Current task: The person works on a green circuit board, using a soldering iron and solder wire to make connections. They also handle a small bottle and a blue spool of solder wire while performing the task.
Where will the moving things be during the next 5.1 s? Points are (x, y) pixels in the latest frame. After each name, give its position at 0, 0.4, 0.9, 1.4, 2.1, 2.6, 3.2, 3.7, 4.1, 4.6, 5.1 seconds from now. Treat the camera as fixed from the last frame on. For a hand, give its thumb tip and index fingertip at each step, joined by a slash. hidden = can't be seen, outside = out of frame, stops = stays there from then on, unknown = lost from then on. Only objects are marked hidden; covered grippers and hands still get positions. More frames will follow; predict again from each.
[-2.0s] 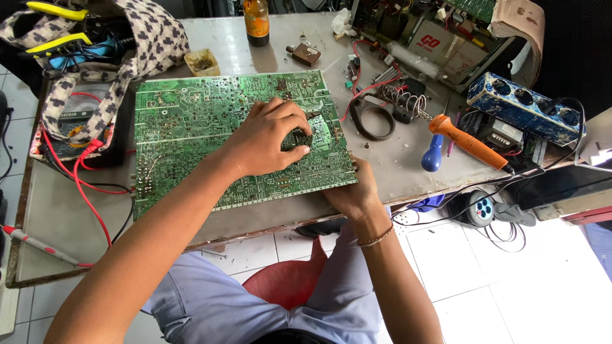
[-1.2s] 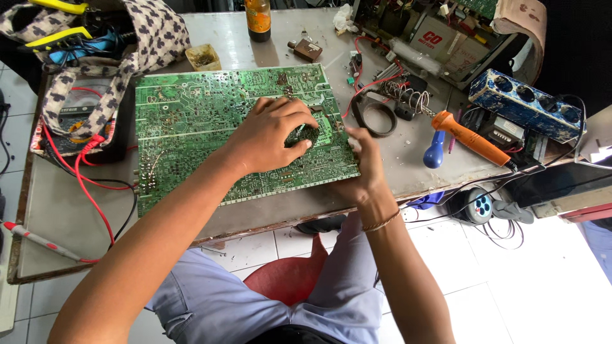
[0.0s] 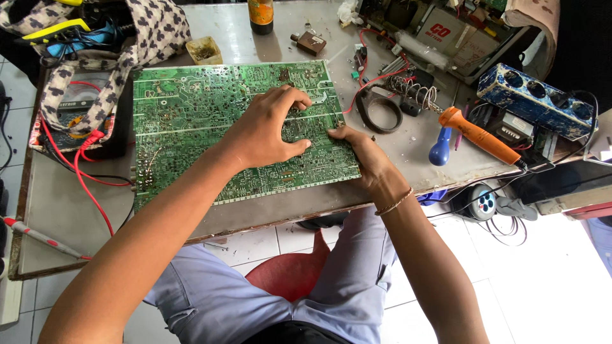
left hand: (305, 143)/(309, 104) (304, 146)/(308, 110) (305, 145)/(308, 113) (307, 144)/(309, 122) (310, 150)/(316, 124) (315, 152)/(315, 121) (309, 147)/(313, 117) (303, 141)/(311, 111) (279, 113)/(300, 105) (268, 110)/(290, 105) (269, 108)/(289, 101)
right hand: (325, 127)/(316, 137) (329, 132)/(318, 138) (326, 130)/(316, 137) (326, 128)/(318, 138) (324, 132)/(322, 128) (309, 128)/(314, 123) (312, 131)/(313, 134) (311, 131)/(313, 133) (309, 131)/(311, 133) (317, 136)/(313, 132) (317, 135)/(313, 127)

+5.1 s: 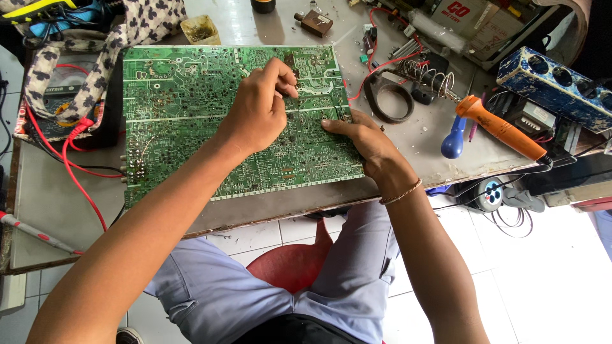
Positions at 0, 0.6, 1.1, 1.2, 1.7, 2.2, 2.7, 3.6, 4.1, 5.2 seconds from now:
left hand: (270, 94)/(292, 86) (275, 97)/(298, 94) (277, 98)/(296, 92) (278, 98)/(297, 92) (281, 99)/(298, 91) (286, 102)/(299, 94) (295, 114)/(301, 100) (313, 135)/(307, 100) stops

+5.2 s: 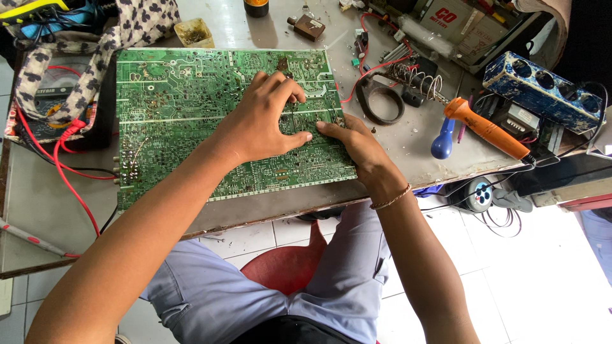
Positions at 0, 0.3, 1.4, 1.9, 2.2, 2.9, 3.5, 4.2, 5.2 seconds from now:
small green circuit board piece: (312, 126) (312, 127) (314, 127) (314, 122) (315, 122) (320, 120) (324, 124) (327, 124) (313, 109)
left hand: (304, 137)/(301, 103) (306, 136)/(304, 105) (307, 138)/(302, 104) (311, 136)/(302, 105) (307, 128)/(303, 107) (308, 120)/(307, 120) (316, 117)/(304, 122) (305, 114)/(305, 113) (292, 171)/(301, 140)
right hand: (308, 122)/(311, 119) (310, 123)/(313, 120) (331, 133)/(332, 117) (329, 136)/(328, 132) (329, 132)/(332, 134) (327, 128)/(333, 133) (330, 131)/(335, 133) (330, 134)/(332, 131) (336, 125)/(343, 121)

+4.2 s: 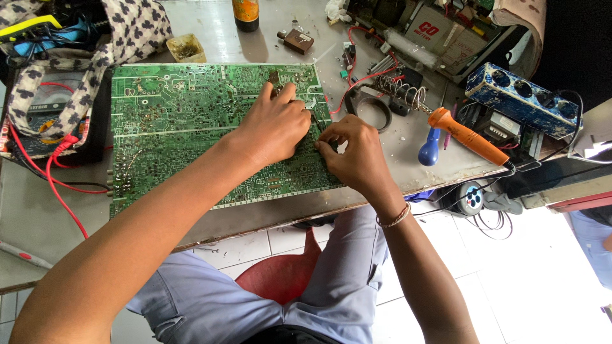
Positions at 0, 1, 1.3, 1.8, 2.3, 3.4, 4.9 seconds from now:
large green circuit board: (223, 137) (224, 135) (221, 121) (210, 114) (214, 110) (219, 123) (219, 123)
small green circuit board piece: (314, 137) (298, 120) stops
blue spool of solder wire: hidden hidden hidden (163, 186) (163, 186) (260, 222) (224, 208)
left hand: (294, 126)/(294, 125) (282, 182)/(290, 151) (271, 197)/(270, 160) (165, 175)/(152, 173) (167, 163)/(154, 163) (264, 232)/(263, 207) (245, 207)/(239, 196)
right hand: (319, 145)/(320, 142) (324, 136)/(331, 131) (335, 155)/(343, 134) (327, 165)/(334, 140) (211, 225)/(186, 192) (279, 239)/(291, 223) (459, 134)/(475, 117)

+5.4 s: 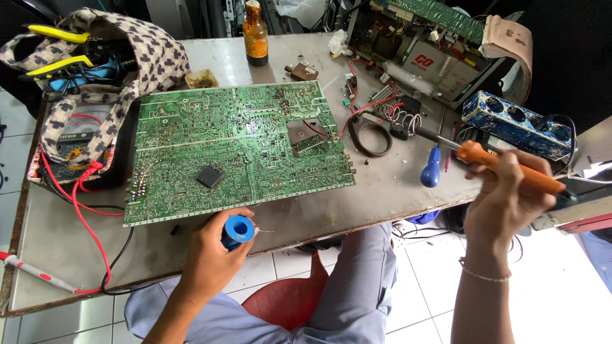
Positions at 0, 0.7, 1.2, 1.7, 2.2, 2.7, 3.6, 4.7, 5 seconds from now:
blue spool of solder wire: (237, 231) (251, 147) (253, 157) (266, 177) (270, 184) (265, 181) (245, 168) (249, 165) (248, 162)
orange-handled soldering iron: (492, 161) (393, 210) (381, 218) (377, 235) (390, 238) (383, 243) (375, 240) (465, 203) (525, 186)
left hand: (257, 231)/(251, 219) (262, 157)/(263, 136) (266, 162)/(263, 147) (267, 184)/(273, 164) (265, 186)/(276, 169) (266, 183)/(270, 166) (298, 204)/(267, 186) (308, 197)/(274, 179) (300, 201)/(275, 180)
right hand: (504, 150)/(503, 160) (378, 213)/(393, 207) (372, 213)/(384, 219) (367, 234)/(379, 234) (379, 235)/(396, 239) (374, 239)/(390, 246) (369, 240)/(380, 240) (458, 213)/(468, 210) (521, 187)/(538, 201)

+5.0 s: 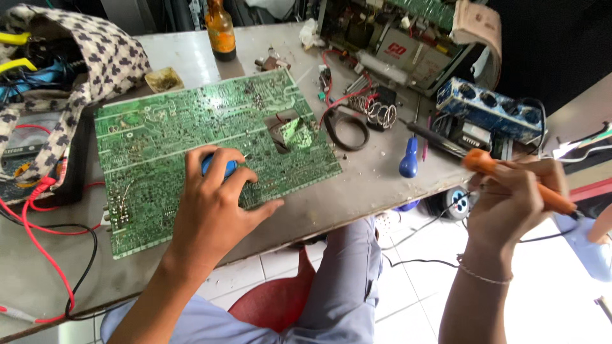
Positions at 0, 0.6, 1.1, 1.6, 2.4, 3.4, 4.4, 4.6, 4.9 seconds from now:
blue spool of solder wire: (219, 166) (200, 161) (185, 157) stops
orange-handled soldering iron: (500, 172) (435, 131) (431, 136) stops
small amber glass bottle: (221, 32) (221, 32) (218, 26) (211, 23) (209, 46) (202, 54) (201, 51) (203, 52) (212, 51)
left hand: (278, 203)/(250, 184) (225, 147)/(218, 139) (237, 45)/(198, 23) (223, 30)/(200, 12) (214, 54)/(217, 35) (233, 77)/(194, 48) (235, 66)/(182, 53) (235, 66)/(182, 51) (239, 64)/(192, 52)
right hand: (496, 173)/(513, 187) (431, 129)/(434, 124) (415, 172)/(421, 162) (395, 176)/(398, 171) (224, 58)/(236, 9) (196, 37)/(225, 11) (215, 31)/(227, 19) (216, 32)/(227, 25) (231, 38)/(237, 38)

